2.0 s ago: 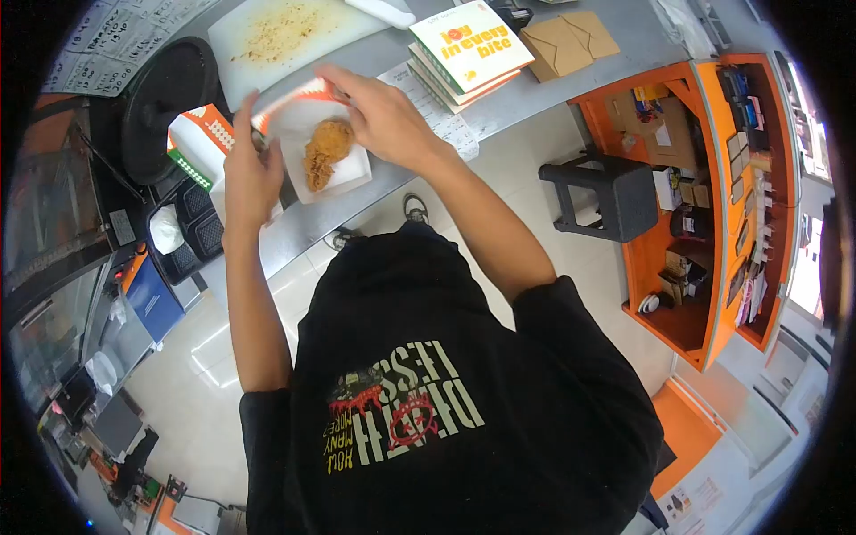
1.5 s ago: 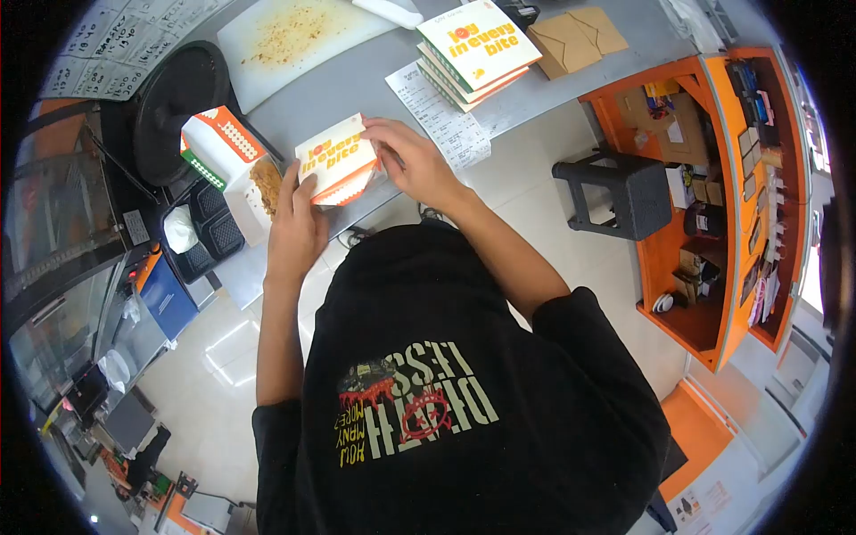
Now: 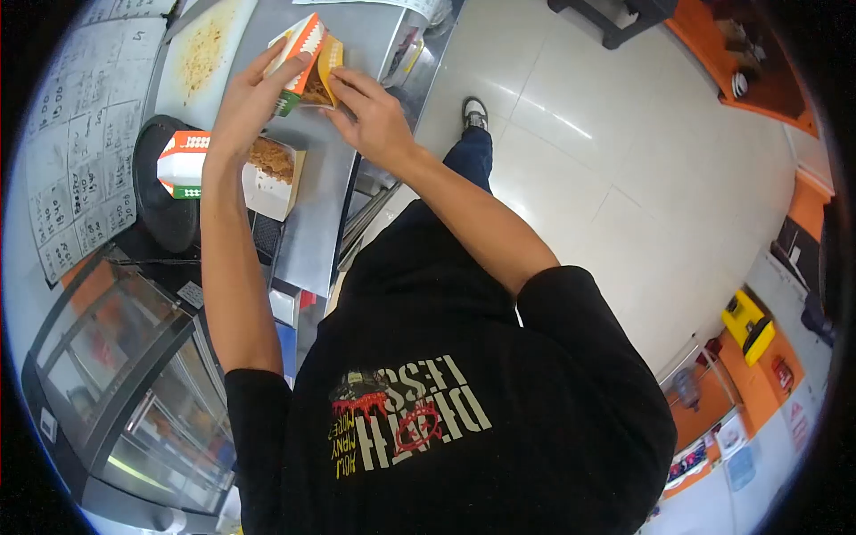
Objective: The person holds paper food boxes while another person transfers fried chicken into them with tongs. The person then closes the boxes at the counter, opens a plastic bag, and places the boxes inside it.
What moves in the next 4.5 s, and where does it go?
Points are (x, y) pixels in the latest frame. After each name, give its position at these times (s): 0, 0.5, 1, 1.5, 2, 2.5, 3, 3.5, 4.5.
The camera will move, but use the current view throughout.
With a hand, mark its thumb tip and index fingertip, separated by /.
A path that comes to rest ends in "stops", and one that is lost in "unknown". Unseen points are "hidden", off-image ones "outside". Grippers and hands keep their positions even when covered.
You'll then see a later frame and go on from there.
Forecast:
white and orange paper food box: (305, 64) (307, 61) (306, 65) (303, 59) (306, 62) (313, 60) (300, 61) (284, 60) (200, 42)
left hand: (304, 58)/(285, 49) (312, 66)/(278, 52) (312, 58)/(279, 52) (309, 54)/(279, 56) (328, 68)/(275, 58) (339, 76)/(280, 57) (330, 84)/(284, 47) (329, 77)/(261, 63) (250, 42)/(194, 72)
right hand: (326, 116)/(331, 84) (328, 110)/(328, 80) (332, 114)/(329, 78) (329, 99)/(328, 73) (335, 96)/(336, 82) (346, 76)/(344, 48) (334, 38)/(291, 37) (300, 50)/(272, 35) (245, 1)/(196, 3)

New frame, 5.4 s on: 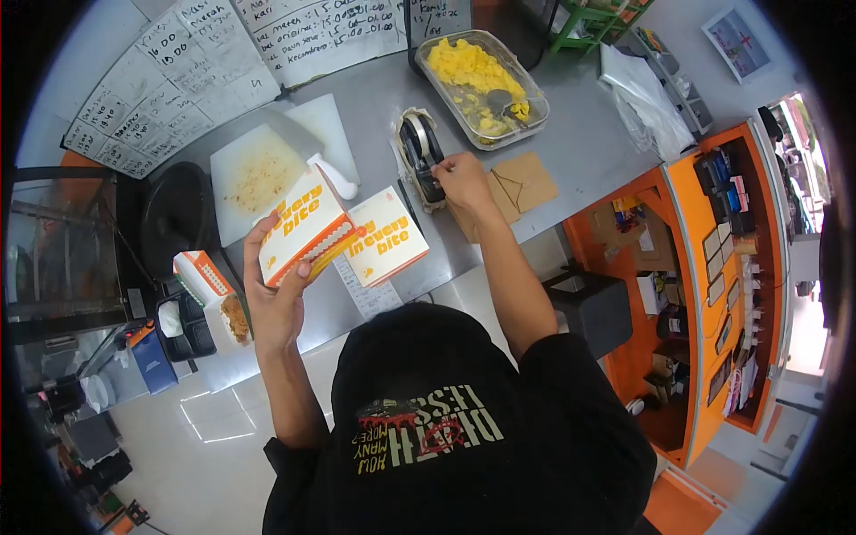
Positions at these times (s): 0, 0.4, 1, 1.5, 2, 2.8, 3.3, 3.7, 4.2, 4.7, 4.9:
white and orange paper food box: (306, 230) (304, 216) (297, 215) (267, 242) (220, 279) (297, 277) stops
white and orange paper food box: (214, 297) (214, 297) (214, 297) (214, 297) (214, 297) (214, 297) (213, 297) (210, 294) (215, 309) (221, 323) (230, 323)
strip of clear tape: hidden (439, 178) (440, 181) (268, 283) (211, 315) hidden hidden hidden hidden hidden hidden
left hand: (307, 263)/(275, 220) (300, 236)/(271, 202) (283, 241)/(260, 207) (247, 285)/(227, 241) (199, 326)/(180, 287) (284, 319)/(263, 287) (194, 299)/(182, 282) (194, 301)/(185, 292) (193, 314)/(181, 293) (198, 337)/(186, 314) (213, 346)/(205, 329)
right hand: (433, 170)/(439, 173) (442, 188)/(442, 188) (446, 184)/(446, 180) (271, 296)/(275, 267) (204, 320)/(224, 320) (300, 314)/(286, 293) (219, 329)/(215, 314) (205, 339)/(200, 330) (209, 332)/(203, 328) (222, 312)/(208, 295) (241, 324)/(222, 310)

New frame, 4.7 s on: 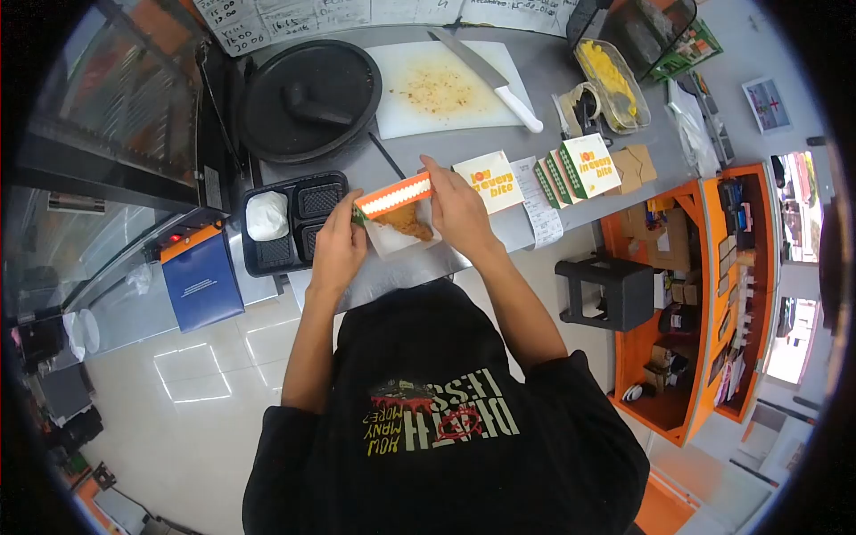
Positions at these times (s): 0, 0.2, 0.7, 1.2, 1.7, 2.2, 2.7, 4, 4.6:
white and orange paper food box: (397, 214) (401, 218) (411, 221) (412, 228) (417, 224) (427, 219) (415, 224) (417, 227) (418, 232)
left hand: (355, 228)/(356, 191) (367, 245)/(372, 218) (429, 250)/(415, 209) (436, 242)/(428, 209) (440, 240)/(423, 206) (456, 252)/(435, 214) (437, 248)/(427, 211) (439, 254)/(430, 212) (429, 262)/(411, 213)
right hand: (435, 192)/(427, 166) (446, 214)/(432, 191) (441, 244)/(447, 226) (440, 243)/(441, 237) (427, 272)/(436, 268) (432, 264)/(433, 264) (466, 408)/(443, 406) (511, 349)/(503, 345) (492, 374)/(495, 350)

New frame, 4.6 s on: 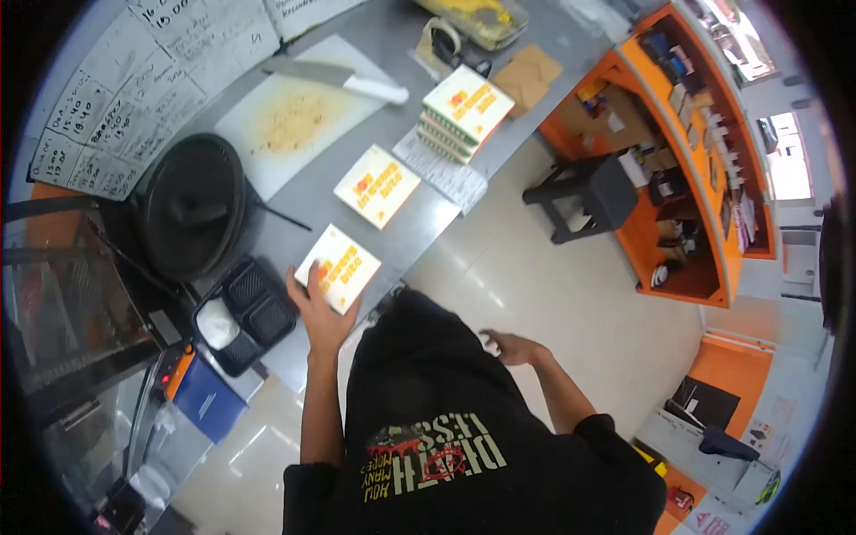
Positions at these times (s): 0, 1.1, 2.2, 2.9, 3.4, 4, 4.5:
white and orange paper food box: (337, 269) (344, 197) (333, 203) (316, 247) (364, 184) stops
strip of clear tape: hidden (484, 64) (362, 209) (351, 255) hidden hidden hidden
left hand: (359, 293)/(314, 262) (376, 212)/(317, 201) (368, 232)/(321, 209) (337, 276)/(298, 248) (387, 213)/(359, 186) (325, 302)/(306, 299) (680, 69)/(682, 87)
right hand: (488, 353)/(482, 327) (492, 71)/(491, 76) (366, 211)/(366, 206) (352, 266)/(373, 267) (454, 231)/(456, 227) (571, 171)/(558, 166) (625, 11)/(623, 9)

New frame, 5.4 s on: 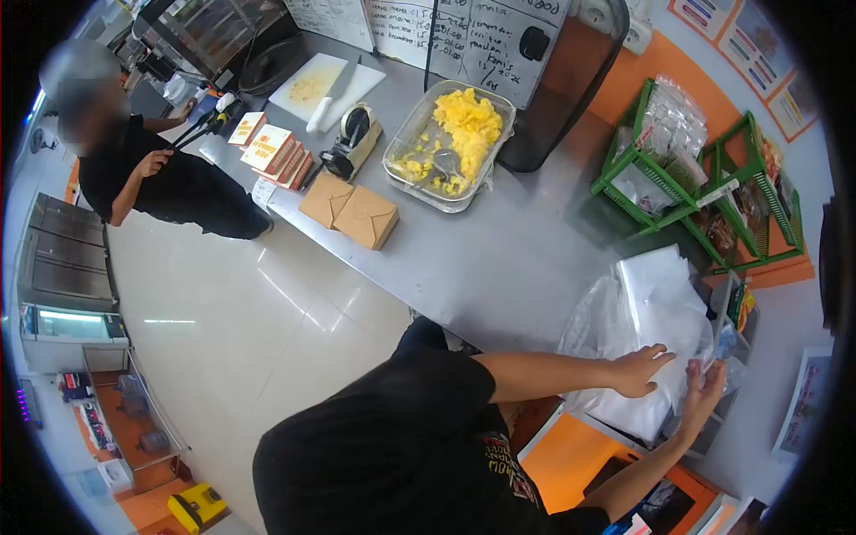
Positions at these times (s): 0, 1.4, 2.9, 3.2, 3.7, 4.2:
clear plastic bag: (602, 341) (361, 289) (223, 281) (239, 287) (248, 298) (252, 290)
left hand: (653, 384)/(665, 362) (341, 326)/(336, 331) (209, 271)/(210, 261) (223, 286)/(224, 289) (232, 292)/(231, 299) (222, 269)/(219, 278)
right hand: (695, 366)/(708, 354) (341, 335)/(355, 323) (237, 293)/(242, 287) (259, 272)/(263, 277) (275, 279)/(271, 290) (294, 287)/(292, 297)

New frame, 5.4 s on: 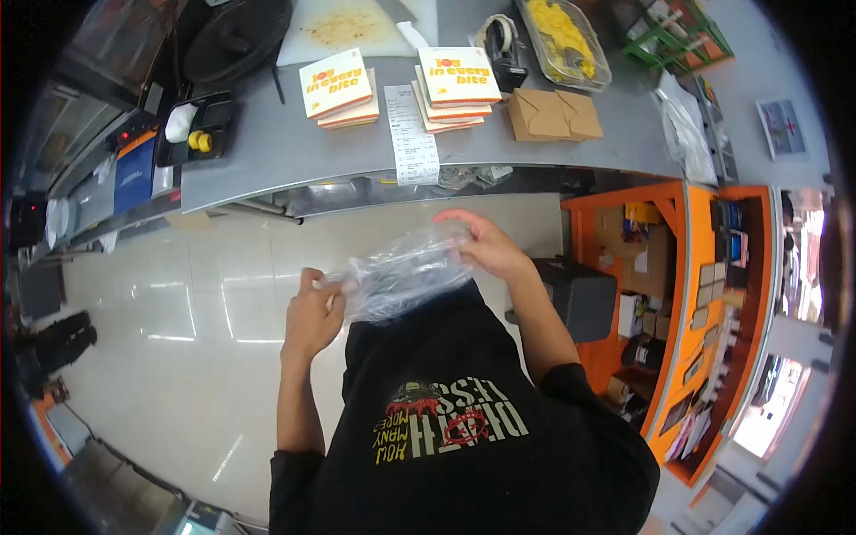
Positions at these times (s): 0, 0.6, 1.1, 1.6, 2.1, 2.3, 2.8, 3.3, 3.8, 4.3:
white and orange paper food box: (356, 110) (356, 110) (356, 110) (356, 110) (356, 110) (356, 110) (356, 110) (348, 92) (248, 164) (263, 166)
white and orange paper food box: (336, 83) (336, 83) (336, 83) (336, 83) (316, 68) (239, 122) (281, 158) (247, 118) stops
clear plastic bag: (401, 272) (343, 226) (293, 185) (276, 180) (286, 179) (244, 180) (269, 171) (260, 163) (270, 156) (287, 168)
left hand: (344, 294)/(348, 277) (310, 252)/(266, 204) (244, 202)/(241, 200) (241, 208)/(230, 188) (230, 192)/(237, 164) (232, 187)/(239, 163) (229, 184)/(235, 140) (210, 187)/(232, 153) (210, 176)/(225, 139) (222, 190)/(231, 149)
right hand: (453, 249)/(438, 224) (394, 235)/(397, 189) (352, 189)/(359, 171) (332, 186)/(331, 154) (319, 102)/(300, 41) (253, 155)/(232, 82) (293, 187)/(279, 141) (333, 108)/(317, 56) (229, 184)/(224, 121) (269, 184)/(249, 128)

